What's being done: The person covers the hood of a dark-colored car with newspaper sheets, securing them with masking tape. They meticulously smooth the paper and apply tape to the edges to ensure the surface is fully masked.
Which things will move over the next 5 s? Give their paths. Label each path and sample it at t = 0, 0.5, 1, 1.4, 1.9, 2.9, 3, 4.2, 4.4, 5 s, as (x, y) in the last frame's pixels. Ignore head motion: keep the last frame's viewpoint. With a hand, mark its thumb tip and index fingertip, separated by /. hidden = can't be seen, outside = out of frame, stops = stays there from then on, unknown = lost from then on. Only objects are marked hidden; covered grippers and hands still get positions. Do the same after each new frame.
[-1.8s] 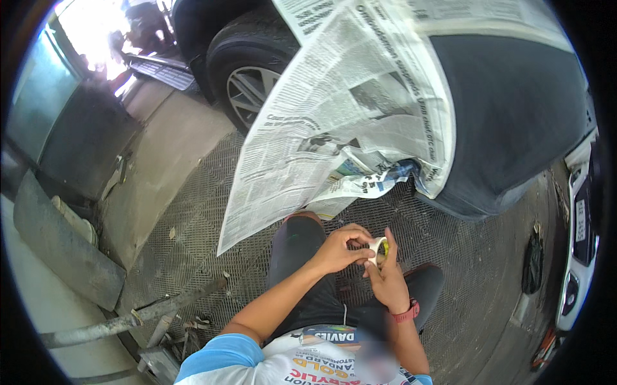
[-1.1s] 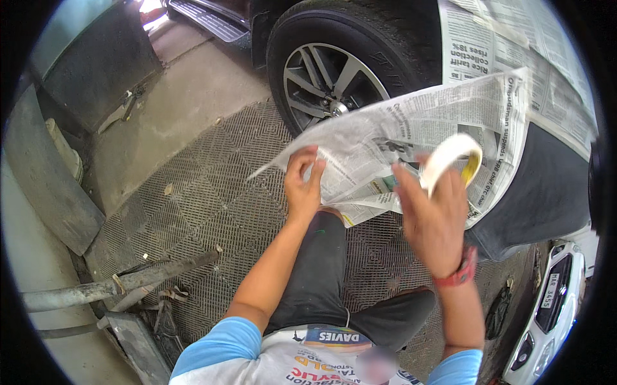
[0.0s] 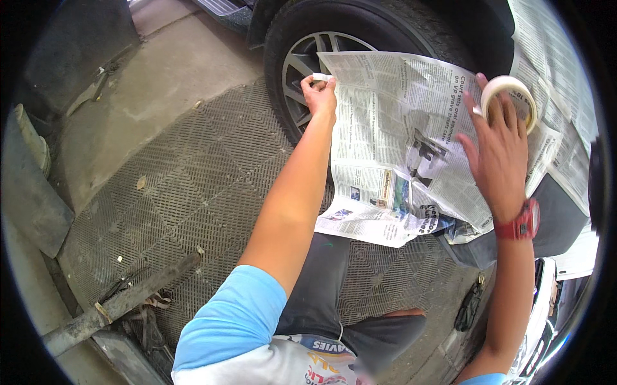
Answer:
masking tape roll: (509, 105) (474, 257) (452, 324) (418, 320) (403, 331) (427, 383) (432, 382) hidden hidden hidden
newspaper sheet with crumpled blue corner: (415, 149) (423, 149) (421, 152) (406, 144) (421, 194) stops
left hand: (333, 79)/(313, 76) (328, 76)/(317, 76) (325, 77)/(315, 74) (304, 63)/(300, 65) (397, 245)/(399, 233) (567, 278)/(577, 241) unknown
right hand: (469, 137)/(470, 93) (426, 273)/(438, 239) (417, 326)/(434, 313) (390, 321)/(401, 314) (383, 344)/(387, 338) (417, 383)/(417, 377) (423, 381)/(423, 376) unknown

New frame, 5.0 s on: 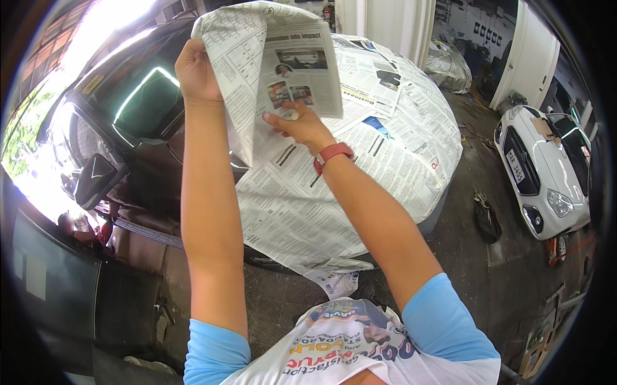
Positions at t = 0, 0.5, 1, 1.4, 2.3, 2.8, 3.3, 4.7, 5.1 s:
masking tape roll: (390, 122) (376, 114) (350, 91) (320, 113) (255, 225) (375, 316) (423, 317) (398, 340) (383, 352)
newspaper sheet with black-and-white photo: (238, 77) (209, 79) (215, 172) (237, 194) (225, 245) (306, 352) (402, 335) (387, 376) (384, 382)
folded newspaper sheet with color photos: (299, 72) (315, 86) (283, 93) (297, 88) (366, 88) stops
left hand: (195, 41)/(215, 22) (135, 117)/(136, 96) (192, 245)/(189, 234) (190, 269)/(187, 263) (195, 300)/(155, 322) (205, 383)/(175, 366) (379, 326)/(388, 317) (371, 362)/(371, 346) (361, 369)/(355, 365)
right hand: (266, 112)/(290, 101) (323, 98)/(373, 88) (315, 116)/(320, 90) (298, 134)/(299, 123) (266, 260)/(262, 257) (376, 346)/(374, 337) (423, 327)/(424, 300) (387, 351)/(392, 342) (383, 361)/(378, 352)

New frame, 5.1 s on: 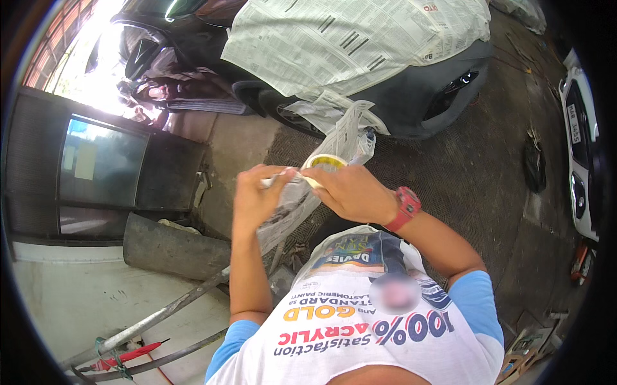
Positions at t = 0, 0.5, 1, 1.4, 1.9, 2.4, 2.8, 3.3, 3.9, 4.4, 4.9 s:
masking tape roll: (325, 170) (339, 128) (308, 139) (313, 156) (329, 141) (309, 100) (291, 114) (269, 135) (292, 116) (328, 89) (355, 110)
newspaper sheet with black-and-white photo: (301, 197) (260, 195) (235, 209) (229, 200) (283, 175) (264, 186) (248, 200) (246, 197) (272, 186) (290, 165) (307, 154)
left hand: (291, 176)/(288, 171) (203, 197)/(201, 192) (163, 209)/(160, 204) (151, 173)/(135, 160) (277, 166)/(277, 150) (248, 178)/(252, 162) (216, 193)/(221, 179) (201, 191)/(203, 178) (267, 142)/(262, 128) (278, 149)/(280, 138) (314, 165)/(325, 149)
right hand: (321, 181)/(321, 169) (336, 133)/(324, 111) (298, 145)/(299, 149) (295, 160)/(304, 157) (328, 162)/(307, 132) (299, 124)/(274, 104) (260, 139)/(240, 135) (257, 146)/(268, 144) (299, 146)/(272, 124) (315, 106)/(312, 98) (333, 161)/(331, 140)

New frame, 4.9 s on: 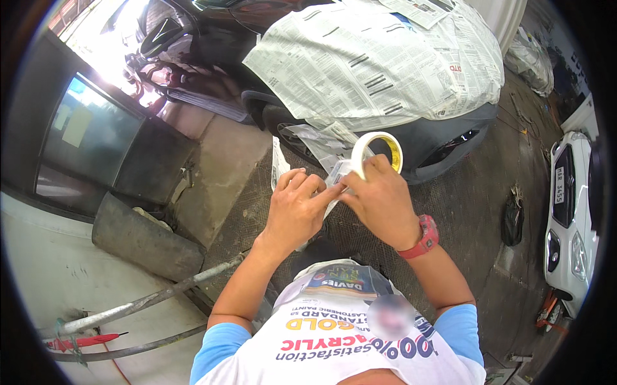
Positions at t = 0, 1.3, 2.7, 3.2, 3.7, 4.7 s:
masking tape roll: (377, 157) (340, 167) (309, 124) (311, 132) (312, 120) (279, 89)
newspaper sheet with black-and-white photo: (323, 188) (262, 113) (292, 85) (293, 84) (293, 81) (271, 70)
left hand: (326, 199)/(340, 186) (235, 62)/(232, 58) (322, 61)/(320, 53) (321, 51)/(319, 46) (301, 66)/(308, 59) (272, 67)/(271, 67)
right hand: (346, 199)/(349, 180) (321, 157)/(324, 161) (325, 124)/(327, 126) (334, 131)/(330, 131) (308, 102)/(323, 112) (267, 97)/(270, 91)

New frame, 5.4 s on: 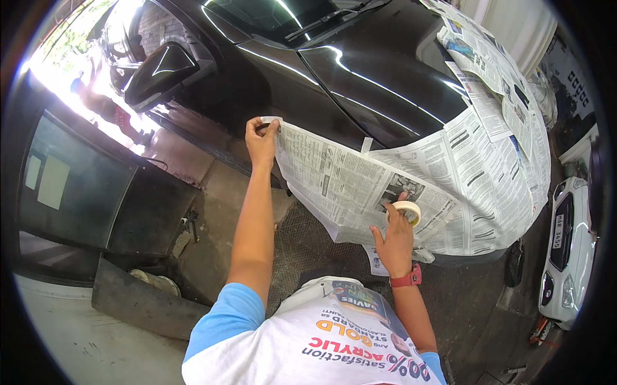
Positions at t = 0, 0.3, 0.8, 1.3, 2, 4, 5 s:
masking tape roll: (405, 214) (405, 214) (405, 232) (385, 278) (398, 249) (389, 290) (377, 276)
newspaper sheet with black-and-white photo: (355, 191) (354, 190) (365, 185) (380, 196) stops
left hand: (276, 121)/(267, 119) (277, 118)/(262, 113) (284, 121)/(264, 121) (387, 263)/(381, 261) (413, 239)/(414, 235) (395, 281)/(392, 279) (382, 247)/(392, 229)
right hand: (374, 229)/(388, 206) (378, 231)/(390, 207) (388, 244)/(397, 219) (386, 285)/(394, 268) (399, 243)/(395, 247) (394, 296)/(392, 285) (382, 258)/(378, 259)

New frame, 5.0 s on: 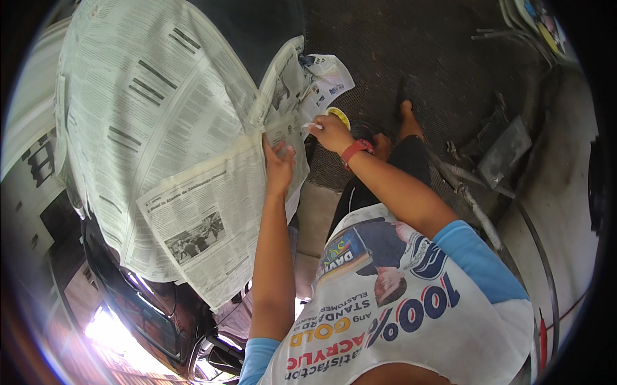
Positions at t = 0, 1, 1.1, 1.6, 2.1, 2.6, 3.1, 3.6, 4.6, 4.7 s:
masking tape roll: (336, 120) (367, 117) (390, 128) (433, 125) (442, 84) (449, 5) outside outside outside outside
folded newspaper sheet with color photos: (57, 133) (57, 133) (57, 133) (57, 133) (57, 133) (57, 133) (56, 143) (46, 141) (87, 247) (82, 247)
left hand: (289, 146)/(265, 134) (286, 124)/(274, 116) (290, 121)/(280, 115) (309, 119)/(298, 116) (361, 154)/(349, 147) (142, 37)/(118, 37) (81, 106)/(79, 109) (63, 122)/(33, 145) (112, 271)/(118, 279) (104, 269)/(106, 278)
right hand: (307, 128)/(312, 129) (342, 121)/(348, 121) (366, 129)/(372, 131) (418, 121)/(421, 126) (440, 93)/(436, 67) (453, 14)/outside outside outside outside outside

